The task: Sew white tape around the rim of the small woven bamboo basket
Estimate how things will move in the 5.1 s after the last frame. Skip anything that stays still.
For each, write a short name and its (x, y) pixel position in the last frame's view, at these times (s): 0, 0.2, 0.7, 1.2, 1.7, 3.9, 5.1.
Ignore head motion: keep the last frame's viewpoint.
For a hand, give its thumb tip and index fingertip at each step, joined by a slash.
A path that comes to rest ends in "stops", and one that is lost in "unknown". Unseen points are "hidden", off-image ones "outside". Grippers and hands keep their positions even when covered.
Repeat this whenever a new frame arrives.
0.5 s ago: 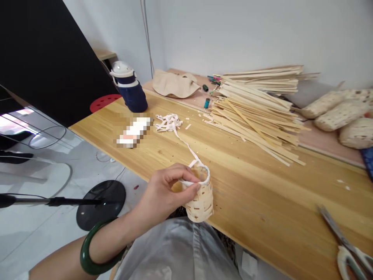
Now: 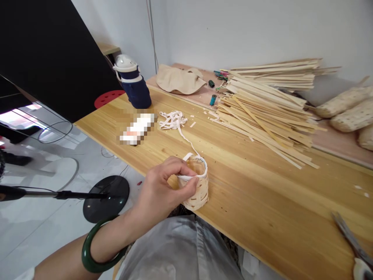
small woven bamboo basket: (196, 188) (200, 196) (210, 234) (211, 238) (211, 241) (215, 203) (223, 225)
white fabric tape: (188, 141) (193, 143) (202, 157) (202, 156) (201, 156) (198, 147) (204, 156)
sewing needle with thread: hidden hidden (227, 192) (220, 201) (219, 209) (268, 189) hidden
left hand: (196, 177)/(194, 182) (201, 182)/(197, 188) (212, 203)/(208, 206) (214, 210)/(211, 211) (215, 215)/(212, 215) (221, 181)/(215, 185) (225, 201)/(228, 195)

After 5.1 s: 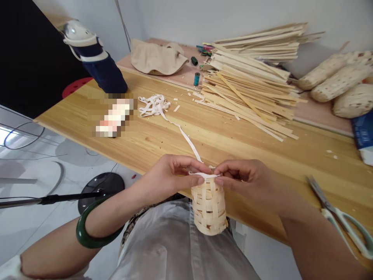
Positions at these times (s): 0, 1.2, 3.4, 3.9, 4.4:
small woven bamboo basket: (209, 203) (211, 192) (213, 182) (216, 183) (220, 180)
white-handled scissors: (333, 214) (333, 214) (333, 214) (302, 216) (279, 218)
left hand: (209, 180)/(213, 174) (211, 165)/(218, 162) (206, 174)/(204, 172) (209, 173)/(208, 170) (210, 172)/(211, 168)
right hand: (212, 179)/(211, 184) (218, 168)/(219, 172) unknown

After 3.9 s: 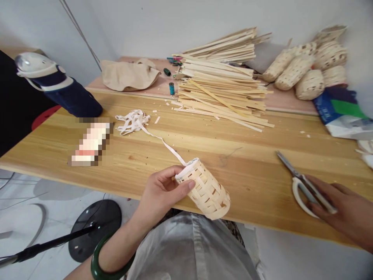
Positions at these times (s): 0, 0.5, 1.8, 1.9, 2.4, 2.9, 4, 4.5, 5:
small woven bamboo basket: (205, 190) (208, 186) (215, 192) (214, 189) (218, 195) (218, 194) (213, 187) (208, 182) (210, 183)
white fabric tape: (168, 146) (170, 146) (173, 148) stops
white-handled scissors: (293, 201) (274, 209) (249, 206) (246, 206) (245, 204) (245, 204) (260, 197) (253, 209) (248, 208)
left hand: (196, 181)/(196, 178) (198, 180)/(198, 176) (203, 186)/(203, 184) (204, 188)/(203, 186) (208, 192)/(209, 189) (209, 192)/(209, 189) (202, 183)/(200, 178) (196, 178)/(193, 173) (198, 177)/(194, 173)

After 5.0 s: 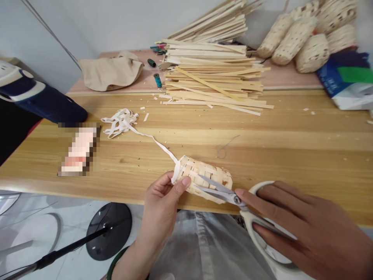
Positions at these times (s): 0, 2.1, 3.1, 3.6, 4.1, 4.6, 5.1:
small woven bamboo basket: (204, 180) (189, 182) (156, 204) (145, 208) (175, 205) (181, 188) (184, 187)
white fabric tape: (161, 145) (141, 136) (142, 144) (139, 144) (150, 146) (150, 140) (153, 138)
white-handled scissors: (245, 208) (317, 143) stops
sewing needle with thread: (234, 138) (234, 138) hidden hidden (262, 104) (214, 134) (202, 137)
left hand: (190, 175)/(187, 170) (182, 166)/(184, 165) (147, 184)/(151, 185) (132, 184)/(143, 180) (170, 186)/(169, 187) (181, 170)/(179, 173) (183, 170)/(181, 172)
right hand: (262, 222)/(240, 198) (263, 139)/(252, 132) unknown

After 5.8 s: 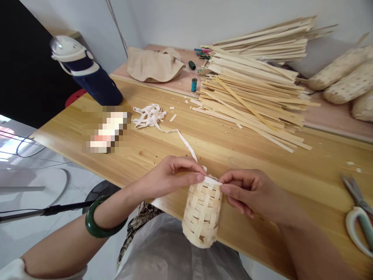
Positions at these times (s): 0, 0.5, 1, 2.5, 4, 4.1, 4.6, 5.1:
small woven bamboo basket: (202, 212) (201, 218) (207, 223) (202, 223) outside outside outside outside
white fabric tape: (185, 142) (185, 142) (187, 143) (190, 147) (171, 173) stops
sewing needle with thread: hidden hidden hidden hidden hidden hidden (227, 218) (193, 249)
left hand: (207, 178)/(208, 182) (207, 177)/(196, 182) (207, 185)/(195, 184) (216, 187)/(210, 195) (191, 271)/(188, 276) (193, 269)/(187, 272) (193, 263)/(195, 262) (190, 267)/(185, 271)
right hand: (218, 186)/(218, 195) (215, 193)/(217, 201) (216, 194)/(219, 205) (214, 193)/(213, 203) (195, 266)/outside (193, 266)/outside (225, 224)/(231, 225) (198, 252)/(193, 262)

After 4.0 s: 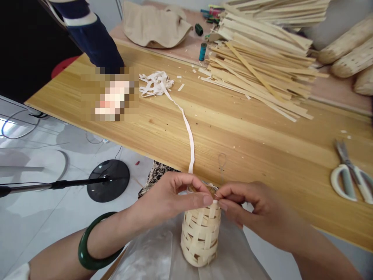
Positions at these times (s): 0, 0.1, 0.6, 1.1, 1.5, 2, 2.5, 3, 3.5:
small woven bamboo basket: (200, 230) (200, 230) (201, 226) (200, 226) (201, 225) (200, 220) (203, 222) (205, 223) (207, 226)
sewing needle with thread: hidden hidden (241, 167) (210, 191) (209, 196) (207, 193) (213, 193) (216, 196) (214, 199)
left hand: (215, 199)/(211, 204) (215, 199)/(209, 203) (213, 198)/(214, 198) (211, 200)/(206, 203) (209, 198)/(208, 200) (210, 192)/(207, 194) (212, 201)/(211, 201) (214, 204)/(213, 203) (215, 207)/(217, 206)
right hand: (214, 200)/(215, 212) (213, 200)/(214, 212) (240, 169)/(243, 173) (216, 191)/(211, 200) (220, 201)/(211, 204) (223, 199)/(213, 200) (221, 189)/(217, 198) (220, 192)/(218, 201) (217, 198)/(218, 206)

